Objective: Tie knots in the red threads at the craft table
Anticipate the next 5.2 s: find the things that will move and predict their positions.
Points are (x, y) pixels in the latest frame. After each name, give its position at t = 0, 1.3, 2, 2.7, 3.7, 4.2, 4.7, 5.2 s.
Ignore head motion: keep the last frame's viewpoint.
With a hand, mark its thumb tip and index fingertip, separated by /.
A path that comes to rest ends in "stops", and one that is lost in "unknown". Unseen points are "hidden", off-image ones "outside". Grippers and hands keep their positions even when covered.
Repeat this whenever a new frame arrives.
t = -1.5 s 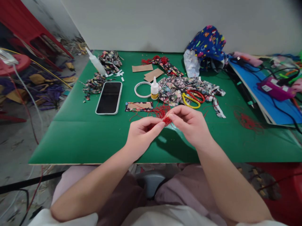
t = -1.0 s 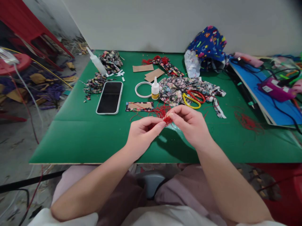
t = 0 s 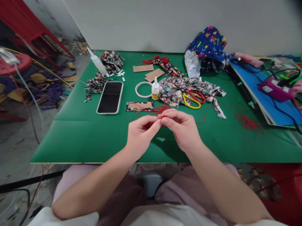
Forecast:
small bundle of red threads: (163, 117) (167, 119) (171, 123) (170, 118) (155, 119) (141, 114) (152, 117) (150, 122)
left hand: (161, 121)/(162, 123) (166, 122)/(167, 124) (171, 127)/(170, 100) (169, 120)/(171, 127) (154, 110)/(157, 110) (144, 103)/(148, 105) (152, 116)/(157, 120) (153, 114)/(158, 119)
right hand: (161, 121)/(163, 118) (170, 111)/(176, 115) (168, 114)/(174, 118) (185, 104)/(187, 112) (158, 118)/(160, 122) (153, 120)/(154, 121) (152, 126)/(150, 112) (156, 121)/(153, 120)

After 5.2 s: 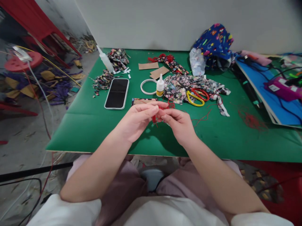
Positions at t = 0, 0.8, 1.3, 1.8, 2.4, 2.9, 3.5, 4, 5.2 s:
left hand: (159, 108)/(164, 113) (163, 105)/(165, 106) (163, 105)/(166, 106) (151, 96)/(156, 102) (156, 109)/(160, 110) (157, 112)/(160, 116) (160, 104)/(163, 105) (165, 109)/(167, 108) (155, 110)/(158, 116)
right hand: (161, 115)/(158, 114) (155, 117)/(155, 114) (159, 113)/(157, 120) (154, 119)/(153, 121) (162, 113)/(155, 109) (160, 115)/(158, 119) (156, 116)/(154, 118) (157, 115)/(152, 112) (166, 112)/(163, 110)

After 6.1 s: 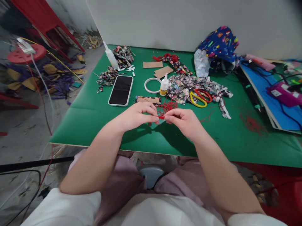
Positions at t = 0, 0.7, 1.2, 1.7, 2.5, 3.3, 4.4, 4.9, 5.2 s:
small bundle of red threads: (160, 117) (157, 120) (157, 119) (157, 118) (168, 114) (161, 103) (172, 107) (173, 106) (174, 105)
left hand: (160, 119)/(159, 124) (145, 96)/(134, 108) (151, 99)/(158, 101) unknown
right hand: (164, 118)/(163, 120) (163, 117)/(161, 120) (163, 117)/(160, 120) (162, 116)/(161, 119) (169, 116)/(168, 119) (168, 105)/(162, 107) (175, 103)/(175, 104) (169, 108)/(170, 107) (170, 107)/(170, 108)

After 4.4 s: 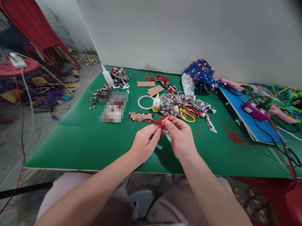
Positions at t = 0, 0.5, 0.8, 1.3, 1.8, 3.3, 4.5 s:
left hand: (160, 130)/(162, 137) (167, 131)/(164, 115) (166, 130)/(165, 117) (165, 128)/(166, 127) (162, 126)/(162, 126) (162, 131)/(162, 132) (162, 131)/(162, 132)
right hand: (166, 122)/(166, 122) (161, 126)/(161, 126) (161, 126)/(162, 126) (163, 125)/(164, 123) (167, 122)/(165, 122) (177, 121)/(172, 127) (170, 127)/(170, 128)

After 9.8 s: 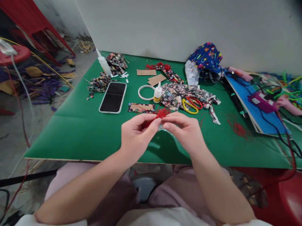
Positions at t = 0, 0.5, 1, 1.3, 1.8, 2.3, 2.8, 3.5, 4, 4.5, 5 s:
small bundle of red threads: (160, 117) (163, 117) (163, 117) (164, 117) (163, 116) (164, 116) (164, 116) (164, 116) (164, 116) (165, 117) (151, 107)
left hand: (160, 120)/(159, 119) (163, 122)/(162, 122) (163, 121)/(162, 121) (162, 120)/(162, 120) (161, 119)/(161, 119) (162, 120)/(161, 120) (163, 121)/(162, 120) (163, 120)/(163, 120) (163, 120)/(161, 119) (163, 121)/(163, 121) (153, 110)/(154, 110)
right hand: (163, 124)/(161, 121) (165, 120)/(164, 118) (165, 120)/(165, 118) (168, 118)/(167, 117) (167, 119)/(169, 116) (167, 118)/(169, 117) (169, 116)/(170, 117) (170, 116)/(171, 116) (171, 115)/(171, 114) (172, 115)/(171, 115) (175, 115)/(175, 116)

